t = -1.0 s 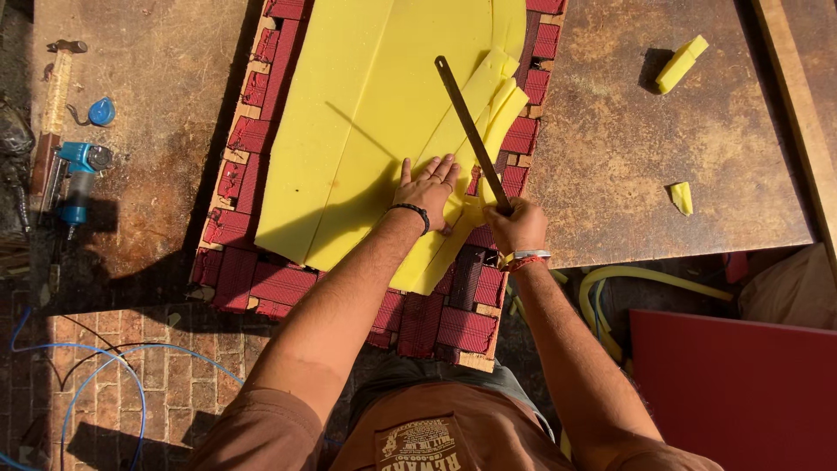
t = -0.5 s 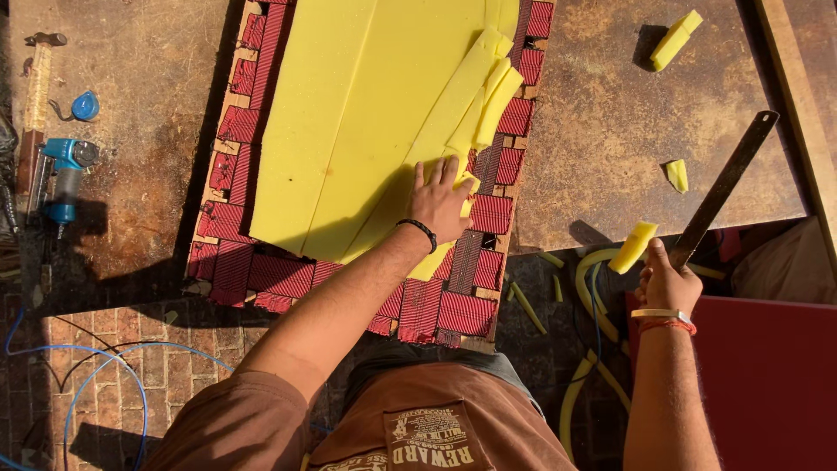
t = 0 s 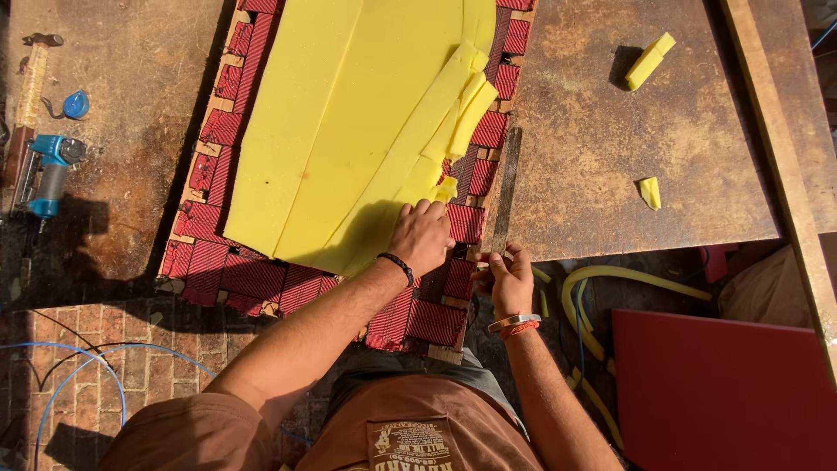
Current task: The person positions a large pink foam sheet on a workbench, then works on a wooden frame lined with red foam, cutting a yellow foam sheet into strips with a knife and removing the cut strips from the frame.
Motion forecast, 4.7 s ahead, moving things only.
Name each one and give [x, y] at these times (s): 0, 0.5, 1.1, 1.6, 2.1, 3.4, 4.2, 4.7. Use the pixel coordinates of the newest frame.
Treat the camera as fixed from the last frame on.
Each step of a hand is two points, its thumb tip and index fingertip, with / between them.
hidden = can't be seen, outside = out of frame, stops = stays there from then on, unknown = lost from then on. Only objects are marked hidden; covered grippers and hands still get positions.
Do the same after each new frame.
long metal knife blade: [506, 192] [501, 86] [505, 44] [490, 130] [475, 215] outside [647, 35] [534, 89]
wide yellow foam offcut: [479, 22] [479, 22] [479, 22] [479, 22] [479, 22] [480, 14] [582, 74] [477, 137]
left hand: [449, 239]/[439, 234] [440, 204]/[418, 150] [442, 211]/[423, 156] [447, 216]/[426, 162] [443, 237]/[433, 157] [442, 236]/[425, 161] [439, 234]/[423, 160] [475, 161]/[466, 164]
right hand: [499, 256]/[503, 246] [491, 138]/[504, 123] [504, 95]/[513, 80] [491, 158]/[496, 137] [489, 281]/[501, 252] [477, 56]/[499, 62] [582, 117]/[584, 118] [501, 178]/[503, 178]

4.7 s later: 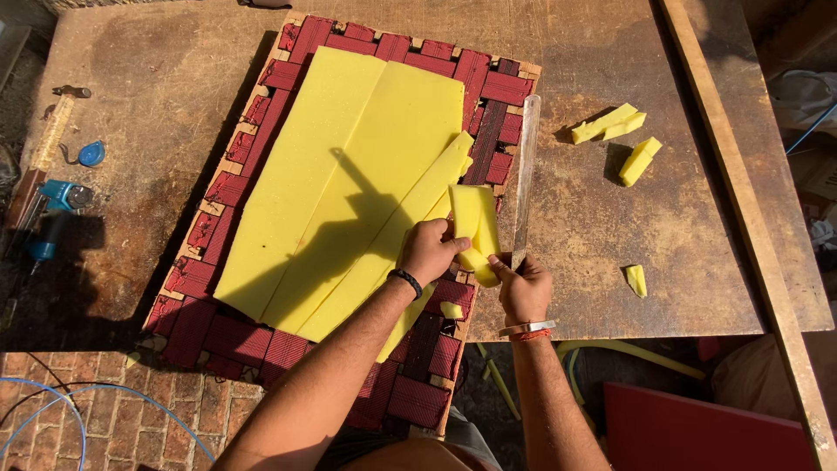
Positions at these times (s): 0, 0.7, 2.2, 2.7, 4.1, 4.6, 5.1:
long metal knife blade: [526, 179] [738, 244] [414, 193] [383, 241] hidden [451, 248] [415, 202]
wooden frame with red webbing: [351, 203] [351, 203] [360, 190] [344, 225] [260, 228] stops
large yellow foam sheet: [348, 194] [348, 194] [354, 191] [335, 220] [253, 219] stops
wide yellow foam offcut: [471, 222] [698, 284] [679, 308] [679, 308] hidden hidden hidden
tapered yellow foam strip: [485, 242] [364, 207] [481, 405] [333, 457] [290, 276] [363, 205] [340, 251]
left hand: [468, 240]/[459, 241] [366, 223]/[364, 228] [473, 388]/[475, 376] [334, 432]/[340, 428] [290, 312]/[293, 289] [365, 226]/[370, 227] [337, 284]/[331, 267]
right hand: [492, 258]/[495, 258] [680, 303]/[686, 304] [468, 222]/[463, 210] [423, 288]/[425, 276] [433, 320]/[438, 304] [442, 300]/[436, 301] [397, 274]/[397, 268]

